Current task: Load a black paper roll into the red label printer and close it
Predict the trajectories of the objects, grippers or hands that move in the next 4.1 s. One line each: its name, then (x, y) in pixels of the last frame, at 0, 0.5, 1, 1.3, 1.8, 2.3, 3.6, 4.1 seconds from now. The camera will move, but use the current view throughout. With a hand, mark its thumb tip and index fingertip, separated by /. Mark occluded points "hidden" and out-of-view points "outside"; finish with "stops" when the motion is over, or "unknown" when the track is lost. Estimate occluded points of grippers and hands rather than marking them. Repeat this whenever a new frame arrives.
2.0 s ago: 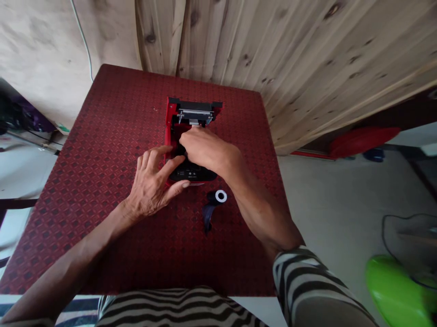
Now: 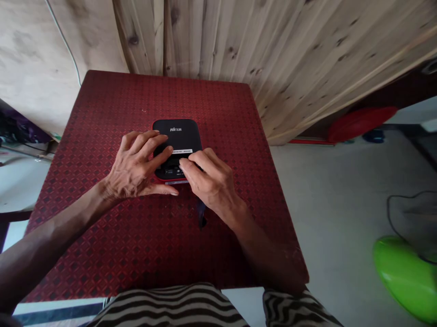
black paper roll with white core: hidden hidden hidden hidden (177, 151) (173, 149) (221, 159) (221, 159)
black paper roll with white core: (201, 211) (201, 211) (201, 211) (201, 211) (201, 211) (201, 211) (201, 211) (224, 190)
left hand: (175, 194)/(176, 153) (167, 183)/(162, 166) (165, 182)/(160, 166) (166, 181)/(157, 168) (168, 181)/(161, 165) (171, 183)/(159, 160) stops
right hand: (188, 164)/(181, 168) (210, 175)/(203, 168) (206, 177)/(200, 171) (206, 177)/(198, 170) (214, 171)/(203, 167) (176, 144)/(172, 147) (228, 178)/(231, 165) (224, 194)/(219, 181)

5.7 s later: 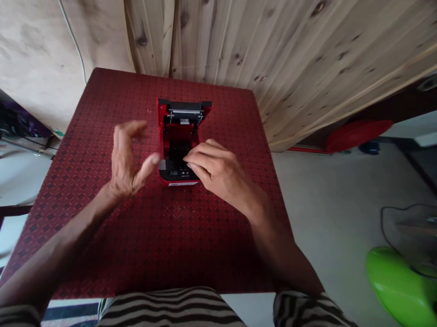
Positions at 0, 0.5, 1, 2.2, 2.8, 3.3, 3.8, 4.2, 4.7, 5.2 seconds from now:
red and black label printer: (181, 146) (188, 151) (184, 153) (185, 152) (182, 145) stops
black paper roll with white core: (226, 162) (226, 162) (226, 162) (226, 162) (226, 162) (226, 162) (226, 162) (226, 162) (226, 161) (265, 163)
black paper roll with white core: (179, 155) (183, 162) hidden hidden (182, 150) (177, 150) (212, 153) (214, 199) (210, 201) (210, 201)
left hand: (164, 158)/(150, 122) (186, 140)/(188, 132) (188, 189)/(189, 154) (169, 181)/(167, 167) (170, 184)/(165, 162) stops
right hand: (191, 164)/(182, 168) (197, 168)/(187, 168) (197, 168)/(187, 166) (198, 190)/(202, 175) (206, 155)/(194, 152) (182, 147)/(176, 149) (211, 164)/(210, 150) (210, 204)/(208, 192) (222, 173)/(231, 156) (245, 171)/(249, 157)

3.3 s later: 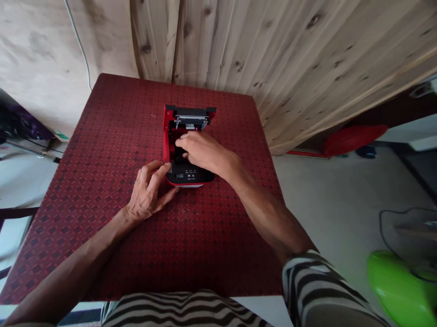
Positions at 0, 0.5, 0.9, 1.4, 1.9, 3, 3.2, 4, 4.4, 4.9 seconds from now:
black paper roll with white core: (231, 166) (231, 166) (231, 166) (228, 165) (267, 166) (182, 155) (182, 155) (188, 156) hidden hidden
black paper roll with white core: (182, 153) (218, 157) (216, 201) stops
left hand: (175, 187)/(171, 164) (175, 186)/(171, 163) (176, 187)/(169, 163) (176, 186)/(170, 161) (176, 186)/(170, 162) (176, 188)/(170, 164) (176, 187)/(170, 164) (188, 121)/(185, 111) (185, 196)/(188, 156) (183, 193)/(186, 155)
right hand: (186, 151)/(180, 153) (216, 167)/(215, 154) (214, 207)/(211, 195) (225, 176)/(234, 159) (248, 174)/(252, 161) (188, 150)/(183, 152) (188, 150)/(183, 154) (200, 166)/(187, 171) (202, 168)/(191, 173) (201, 172)/(194, 168)

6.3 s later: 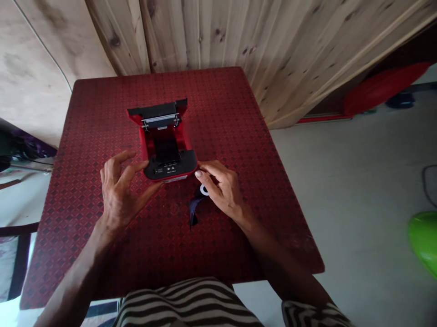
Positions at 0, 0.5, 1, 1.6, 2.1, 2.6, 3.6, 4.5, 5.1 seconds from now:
black paper roll with white core: (166, 148) (161, 147) (161, 146) (215, 141) (221, 149) stops
black paper roll with white core: (203, 191) (203, 191) (203, 191) (203, 191) (203, 191) (208, 186) (165, 150) (162, 152) hidden
left hand: (160, 180)/(148, 163) (160, 182)/(146, 161) (163, 183)/(142, 159) (164, 182)/(142, 159) (163, 182)/(144, 158) (165, 183)/(143, 159) (164, 184)/(142, 159) (146, 121)/(148, 107) (169, 185)/(161, 153)
right hand: (197, 172)/(189, 166) (170, 146)/(164, 150) (166, 141)/(160, 145) (215, 148)/(217, 138) (228, 167)/(234, 150) (210, 191)/(206, 179) (170, 142)/(166, 148) (175, 159)/(173, 169) (178, 161)/(173, 169)

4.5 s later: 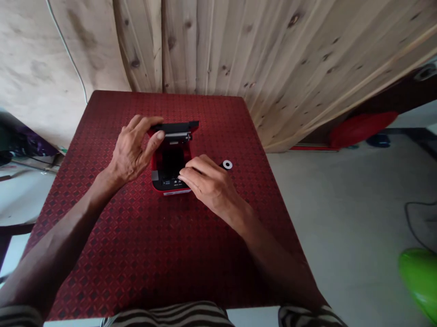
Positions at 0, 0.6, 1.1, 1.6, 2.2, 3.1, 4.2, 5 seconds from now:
black paper roll with white core: (173, 163) hidden hidden hidden hidden (173, 160) (169, 153) (190, 211)
left hand: (164, 135)/(165, 122) (175, 195)/(171, 165) (173, 194)/(161, 162) (168, 193)/(160, 170) (165, 191)/(159, 169) (165, 190)/(157, 169) (166, 192)/(152, 167) (166, 193)/(151, 166)
right hand: (185, 172)/(181, 181) (187, 174)/(180, 181) (203, 177)/(194, 168) (194, 198)/(193, 183) (193, 197)/(192, 181) (206, 186)/(201, 170) (176, 154)/(169, 152) (192, 218)/(191, 202)

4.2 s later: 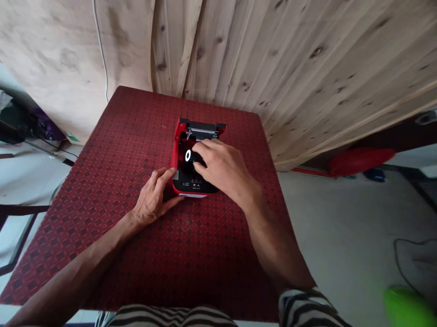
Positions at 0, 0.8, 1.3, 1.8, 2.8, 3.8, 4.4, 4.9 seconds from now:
black paper roll with white core: (242, 179) (242, 179) (239, 177) (207, 165) (192, 169) hidden hidden hidden
black paper roll with white core: (193, 157) (203, 216) stops
left hand: (182, 195)/(175, 168) (181, 195)/(174, 167) (182, 195)/(174, 166) (182, 195)/(175, 167) (183, 199)/(171, 166) (191, 196)/(194, 167) (192, 201)/(190, 166) (179, 193)/(182, 174)
right hand: (199, 160)/(193, 156) (205, 224)/(206, 208) (234, 182)/(238, 172) (209, 173)/(202, 163) (204, 171)/(189, 168) (202, 181)/(191, 182) (212, 189)/(202, 180) (215, 193)/(210, 194)

